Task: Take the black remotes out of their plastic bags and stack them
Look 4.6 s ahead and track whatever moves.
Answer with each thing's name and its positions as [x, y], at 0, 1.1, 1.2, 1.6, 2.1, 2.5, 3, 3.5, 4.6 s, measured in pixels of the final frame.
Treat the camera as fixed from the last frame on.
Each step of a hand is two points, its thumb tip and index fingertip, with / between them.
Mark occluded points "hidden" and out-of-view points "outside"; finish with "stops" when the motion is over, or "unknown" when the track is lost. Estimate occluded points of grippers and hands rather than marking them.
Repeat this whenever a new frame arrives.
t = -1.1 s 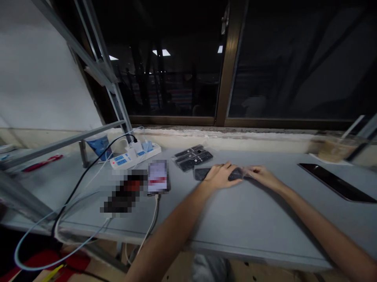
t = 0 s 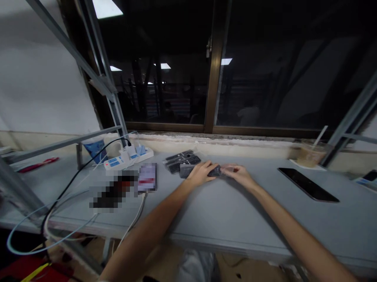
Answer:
black remote: [200, 171] [231, 162] [234, 164] [218, 172] [212, 177] stops
black remote: [184, 164] [184, 164] [184, 164] [184, 164] [184, 164] [184, 164] [186, 163] [185, 164] [194, 157]
clear plastic bag: [204, 171] [193, 164] [191, 163] [192, 162] [207, 167] [217, 163] [236, 160] hidden [252, 166]
clear plastic bag: [184, 164] [184, 164] [184, 164] [184, 164] [184, 164] [184, 164] [186, 163] [185, 164] [195, 157]
left hand: [216, 178]/[219, 166] [197, 164]/[198, 157] [195, 160]/[194, 156] [201, 160]/[195, 157] [214, 170]/[208, 159] [201, 167]/[210, 158] [188, 161]/[187, 157] [191, 166]/[187, 161] [200, 160]/[195, 153]
right hand: [222, 170]/[222, 171] [248, 155]/[241, 157] [252, 156]/[245, 158] [232, 165]/[231, 164] [222, 173]/[222, 165] [227, 164]/[227, 160] [253, 163]/[256, 161] unknown

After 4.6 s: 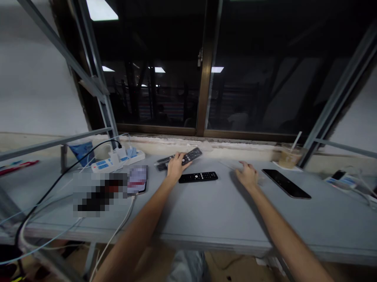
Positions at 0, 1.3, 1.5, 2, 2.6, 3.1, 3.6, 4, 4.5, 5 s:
black remote: [184, 159] [199, 168] [198, 167] [200, 167] [222, 161] [206, 178] [199, 184] [202, 183] [201, 183] [199, 181]
clear plastic bag: [239, 168] [252, 174] stops
clear plastic bag: [186, 158] [203, 167] [203, 167] [205, 167] [193, 162] [194, 156] [201, 158] [206, 160] [201, 156] [211, 161]
left hand: [190, 162]/[187, 155] [202, 174]/[200, 163] [202, 174]/[200, 163] [202, 173]/[201, 162] [188, 162]/[185, 158] [188, 159]/[185, 162] [194, 164]/[190, 165] [200, 168]/[197, 169] [197, 162]/[194, 164] [203, 166]/[199, 167]
right hand: [237, 170]/[239, 164] [218, 169]/[215, 171] [219, 168]/[215, 167] [218, 167]/[215, 167] [239, 157]/[234, 160] [221, 164]/[217, 166] [212, 177]/[214, 179] [213, 177]/[214, 177] [208, 188]/[203, 175] [212, 172]/[212, 166]

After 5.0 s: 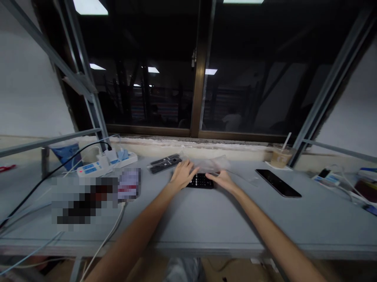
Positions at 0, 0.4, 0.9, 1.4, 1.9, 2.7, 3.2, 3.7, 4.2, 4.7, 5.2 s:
black remote: [166, 166] [166, 166] [166, 166] [165, 166] [168, 164] [165, 167] [166, 165] [187, 168] [188, 170] [190, 171] [195, 172]
clear plastic bag: [206, 164] [208, 166] [204, 170] [223, 161] [238, 166] [231, 171] [243, 175] stops
clear plastic bag: [166, 166] [166, 166] [166, 166] [165, 166] [170, 164] [167, 166] [168, 164] [192, 167] [193, 169] [195, 170] [196, 172]
left hand: [197, 169]/[194, 169] [190, 163]/[186, 166] [195, 169]/[191, 169] [180, 160]/[178, 158] [170, 168]/[169, 163] [170, 170]/[165, 165] [170, 167]/[170, 158] [186, 172]/[189, 162] [188, 173]/[190, 164] [192, 174]/[191, 165] [198, 177]/[194, 168]
right hand: [206, 174]/[206, 168] [222, 161]/[220, 161] [217, 166]/[222, 156] [230, 162]/[227, 162] [234, 168]/[234, 163] [237, 171]/[237, 174] [223, 170]/[220, 166] [217, 165]/[214, 166] [217, 166]/[211, 173] [215, 168]/[208, 170] [212, 171]/[207, 168]

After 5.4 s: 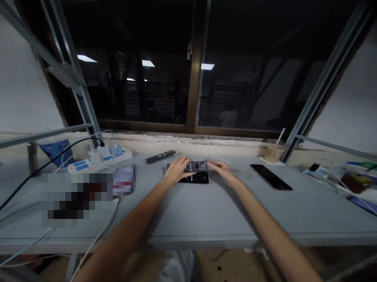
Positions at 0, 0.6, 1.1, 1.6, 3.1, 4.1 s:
black remote: [189, 167] [192, 163] [209, 160] [189, 177] [186, 185] [187, 182]
clear plastic bag: [188, 167] [186, 163] [175, 158] [173, 144] [172, 142] [177, 148]
left hand: [194, 173]/[191, 163] [187, 167]/[185, 159] [170, 156]/[168, 156] [172, 153]/[170, 161] [169, 152]/[168, 156] [170, 156]/[169, 157]
right hand: [207, 164]/[204, 162] [209, 162]/[206, 161] [225, 155]/[222, 155] [204, 167]/[203, 166] [192, 193]/[187, 177] [192, 189]/[190, 178]

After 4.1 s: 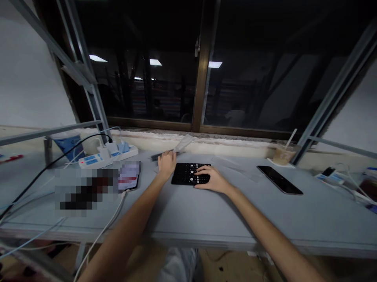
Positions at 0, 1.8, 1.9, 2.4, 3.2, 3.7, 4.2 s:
clear plastic bag: [182, 146] hidden [235, 162] [239, 162] [238, 163] [234, 165] [234, 165]
clear plastic bag: [159, 156] [159, 156] [159, 156] [159, 156] [159, 156] [159, 156] [167, 153]
left hand: [175, 154]/[174, 155] [202, 169]/[201, 169] [205, 172]/[203, 171] [212, 187]/[212, 179] [213, 186]/[213, 180] [206, 168]/[206, 170] [165, 155]/[167, 151]

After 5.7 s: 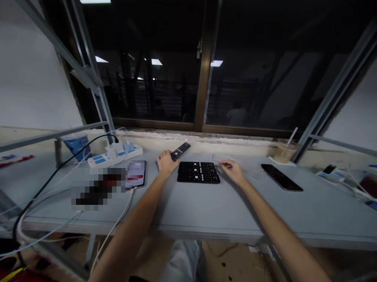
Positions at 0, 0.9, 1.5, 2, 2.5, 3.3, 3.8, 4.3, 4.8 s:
black remote: [175, 156] [191, 161] [194, 159] [198, 161] [200, 161] [216, 170] [199, 178] [200, 185] [199, 187]
clear plastic bag: [177, 154] [196, 160] [198, 158] [198, 161] [195, 160] [167, 136] [181, 133] [206, 149] [219, 154]
left hand: [176, 160]/[172, 155] [185, 165]/[187, 161] [193, 163]/[187, 158] [199, 166]/[191, 159] [195, 164]/[188, 157] [173, 147]/[179, 156] [182, 147]/[186, 155] [194, 159]/[194, 163] [201, 163]/[200, 165]
right hand: [221, 165]/[218, 164] [220, 161]/[216, 163] [217, 163]/[212, 161] [217, 162]/[213, 164] [218, 162]/[216, 164] [228, 156]/[224, 153] [212, 166]/[215, 169] [214, 179]/[214, 177] [215, 161]/[218, 167]

